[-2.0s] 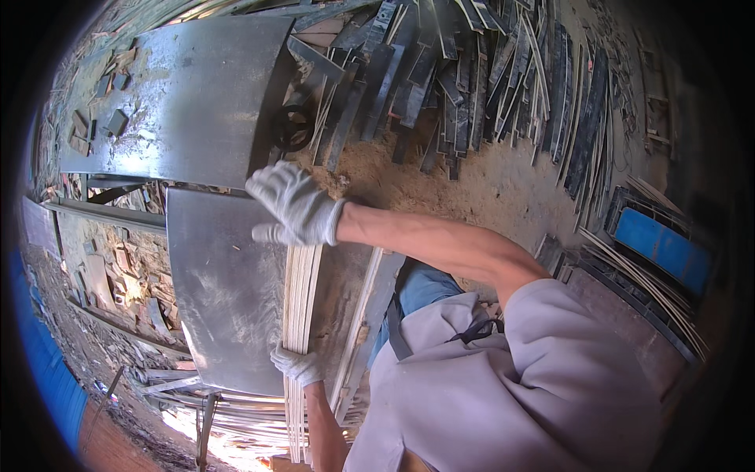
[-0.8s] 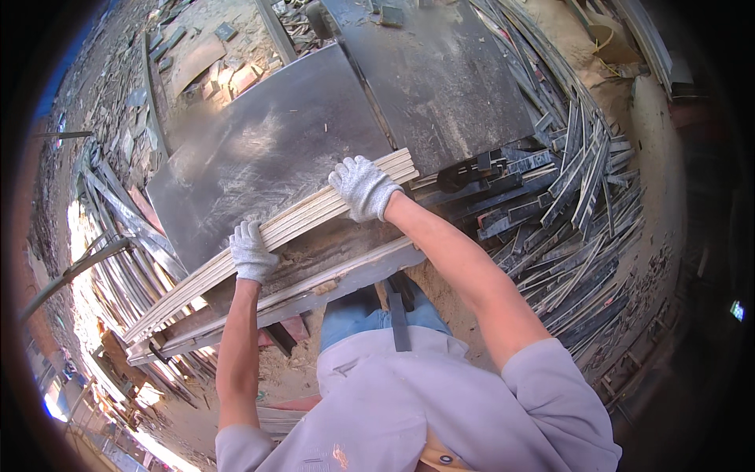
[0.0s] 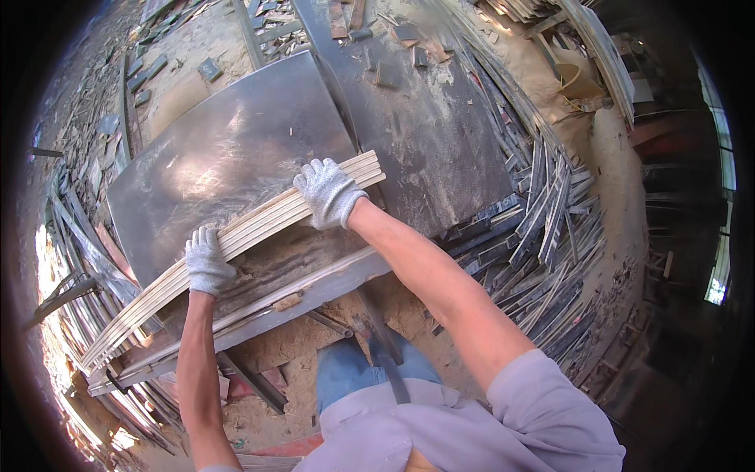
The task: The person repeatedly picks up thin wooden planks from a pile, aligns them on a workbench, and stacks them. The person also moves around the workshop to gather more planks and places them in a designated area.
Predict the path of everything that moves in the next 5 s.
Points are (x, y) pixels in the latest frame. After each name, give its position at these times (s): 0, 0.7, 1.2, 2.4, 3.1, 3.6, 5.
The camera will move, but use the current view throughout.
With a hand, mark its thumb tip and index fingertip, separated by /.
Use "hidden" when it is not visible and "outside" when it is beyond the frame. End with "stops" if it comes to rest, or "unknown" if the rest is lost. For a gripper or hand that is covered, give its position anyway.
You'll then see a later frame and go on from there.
bundle of long black-faced plywood planks: (245, 231) (236, 201) (233, 191) (210, 162) (198, 348) (333, 453) outside
sliding metal saw table with fence: (242, 177) (237, 149) (235, 140) (222, 120) (218, 265) (293, 412) (288, 303)
left hand: (235, 256)/(216, 231) (224, 227)/(207, 201) (222, 216)/(207, 191) (205, 187)/(188, 164) (247, 335)/(234, 317) (303, 448)/(313, 420) outside
right hand: (312, 215)/(307, 184) (298, 189)/(298, 155) (296, 178)/(295, 147) (276, 149)/(276, 113) (334, 292)/(319, 272) (505, 423)/(514, 418) (298, 393)/(296, 401)

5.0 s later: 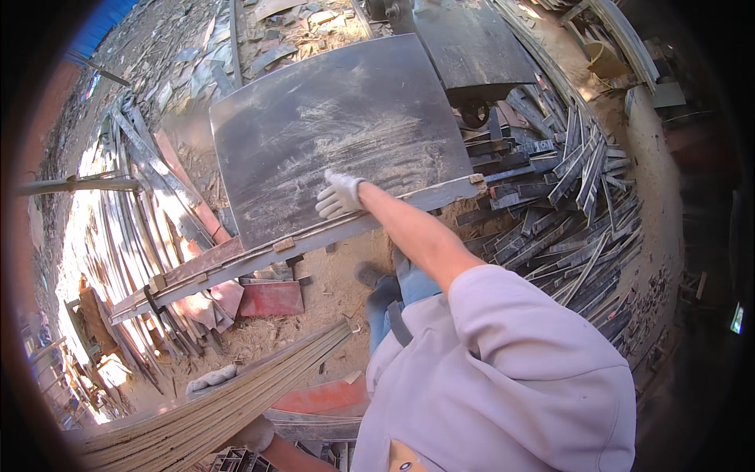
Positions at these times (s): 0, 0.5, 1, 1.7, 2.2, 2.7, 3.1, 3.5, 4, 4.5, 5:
bundle of long black-faced plywood planks: (218, 413) (247, 161) (384, 234) (371, 225) (359, 238) (372, 222) (363, 225) (364, 226) (366, 222) (355, 225) (365, 222)
left hand: (198, 417)/(208, 377) (302, 257)/(301, 252) (350, 234)/(312, 240) (304, 200)/(286, 208) (276, 224)/(269, 201) (286, 209)/(281, 188) (285, 214)/(280, 190) (284, 234)/(270, 195) (292, 223)/(288, 221) (270, 231)/(259, 230) (272, 223)/(263, 215)
right hand: (327, 168)/(319, 200) (502, 53)/(448, 57) (516, 102)/(490, 98) unknown

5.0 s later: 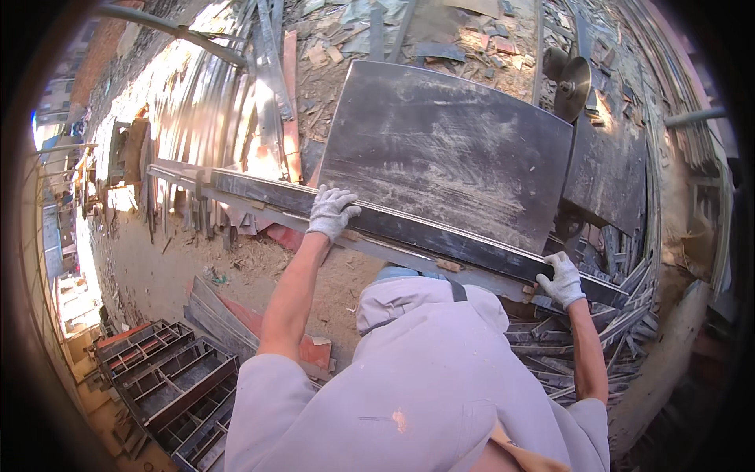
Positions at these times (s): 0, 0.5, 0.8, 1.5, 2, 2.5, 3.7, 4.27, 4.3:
bundle of long black-faced plywood planks: (425, 235) (430, 240) (430, 243) (435, 195) (435, 195) (424, 204) (457, 235) (475, 236) (476, 234)
bundle of long black-faced plywood planks: hidden hidden hidden (456, 247) (473, 260) (499, 255) stops
sliding metal saw table with fence: (448, 159) (448, 159) (448, 159) (448, 159) (448, 159) (448, 159) (448, 159) (454, 131) (454, 128)
left hand: (357, 212)/(353, 199) (364, 224)/(363, 191) (355, 232)/(364, 194) (379, 230)/(392, 204) (411, 251)/(414, 227) (419, 183)/(414, 171) (481, 188)/(480, 174) (489, 176)/(490, 164) (490, 172)/(491, 160)
right hand: (543, 280)/(548, 262) (549, 278)/(555, 248) (551, 279)/(558, 256) (573, 296)/(580, 274) (555, 293)/(561, 276) (575, 267)/(589, 231) (580, 240)/(583, 226) (599, 241)/(601, 229) (599, 238)/(602, 225)

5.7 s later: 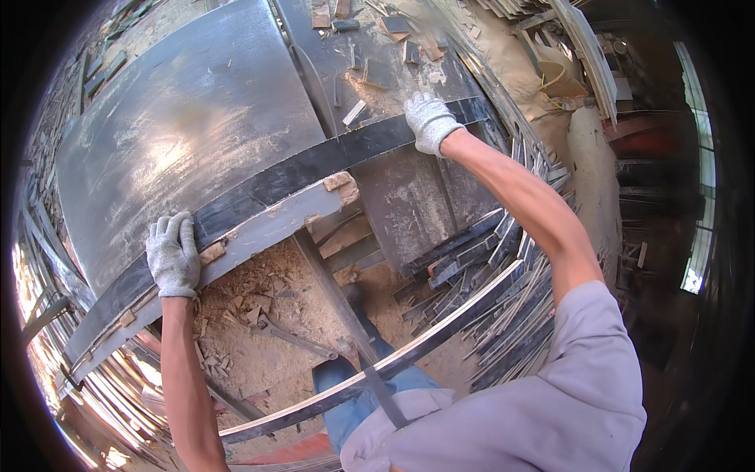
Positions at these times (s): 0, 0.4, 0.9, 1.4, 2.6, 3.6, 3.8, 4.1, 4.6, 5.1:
bundle of long black-faced plywood planks: (271, 185) (282, 167) (260, 165) (206, 177) (211, 352) (227, 372) (225, 372) (228, 366) (233, 348) (241, 330)
short black plywood offcuts: hidden hidden hidden (410, 104) (331, 295) (333, 368) (331, 369) (335, 363) (347, 337) (466, 331)
sliding metal saw table with fence: (189, 136) (187, 126) (184, 116) (182, 106) (214, 240) (233, 273) stops
left hand: (186, 221)/(186, 216) (184, 218)/(182, 212) (182, 209)/(181, 205) (174, 196)/(173, 192) (255, 377)/(240, 363) (239, 412)/(227, 395) (238, 412)/(227, 395) (240, 405)/(230, 388) (259, 386)/(247, 370) (281, 379)/(268, 370)
right hand: (422, 132)/(413, 113) (419, 121)/(410, 101) (424, 121)/(415, 101) (421, 110)/(414, 93) (342, 307)/(328, 293) (344, 373)/(328, 362) (339, 372)/(326, 362) (332, 367)/(326, 359) (331, 356)/(328, 340) (468, 329)/(469, 323)

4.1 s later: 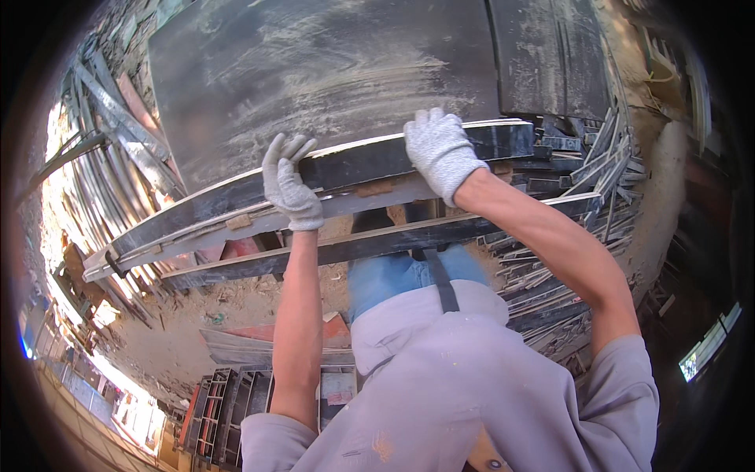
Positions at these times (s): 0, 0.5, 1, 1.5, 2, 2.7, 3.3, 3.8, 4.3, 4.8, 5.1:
bundle of long black-faced plywood planks: (260, 189) (271, 171) (288, 155) (273, 165) (273, 165) (273, 165) (290, 143) (333, 240) (377, 245) (360, 248) (374, 255)
bundle of long black-faced plywood planks: (383, 242) (383, 242) (383, 242) (437, 233) (368, 277) (426, 244) (509, 241) (509, 241) (509, 241) (422, 274) (376, 304)
short black plywood offcuts: (419, 152) (438, 137) (555, 190) (571, 160) hidden hidden hidden hidden hidden hidden hidden
left hand: (279, 160)/(277, 137) (317, 142)/(311, 121) (352, 139)/(339, 125) (320, 242)/(289, 240) (294, 289)/(302, 275) (301, 259)/(305, 251) (266, 240)/(275, 232) (345, 313)/(349, 286) (392, 275)/(400, 264) (393, 286)/(380, 282) (356, 280)/(355, 247)
right hand: (420, 145)/(417, 133) (421, 137)/(423, 122) (562, 181)/(563, 176) (537, 233)/(543, 193) (532, 252)/(529, 229) (530, 205)/(536, 179) (560, 128)/(547, 148) (591, 220)/(576, 216) (554, 220)/(546, 228) (550, 224)/(549, 193) (560, 227)/(549, 196)

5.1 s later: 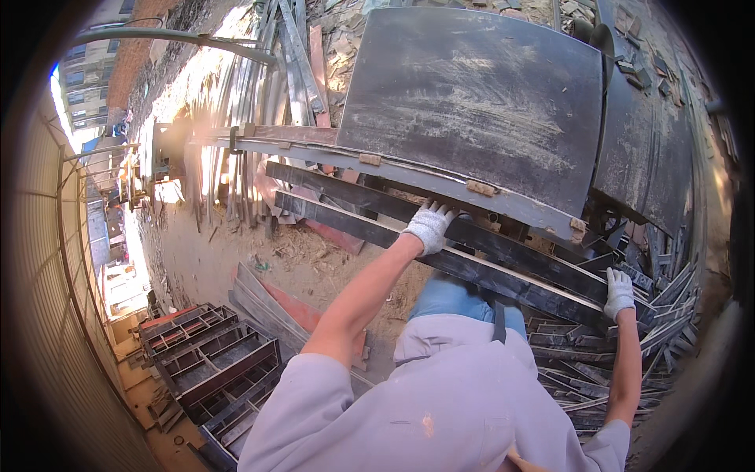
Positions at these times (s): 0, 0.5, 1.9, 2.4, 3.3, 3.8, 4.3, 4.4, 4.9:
bundle of long black-faced plywood planks: (454, 230) (444, 222) (522, 148) (569, 138) (579, 55) (584, 49) (520, 46) (517, 52) (541, 107)
short black plywood offcuts: hidden hidden hidden hidden hidden (656, 98) (658, 216) (662, 241) (657, 262)
sliding metal saw table with fence: (472, 106) (472, 106) (477, 97) (491, 82) (502, 22) (510, 12) (496, 14) (501, 17) (494, 53)
left hand: (439, 235)/(454, 212) (447, 244)/(453, 214) (490, 162)/(488, 126) (518, 130)/(521, 116) (532, 40)/(531, 35) (535, 28)/(534, 25) (537, 42)/(536, 37) (538, 51)/(537, 46) (535, 107)/(538, 98)
right hand: (610, 302)/(610, 268) (620, 312)/(631, 280) (622, 220)/(622, 202) (629, 195)/(630, 171) (650, 121)/(646, 94) (652, 109)/(649, 85) (652, 231)/(659, 201) (654, 256)/(662, 227) (623, 155)/(625, 164)

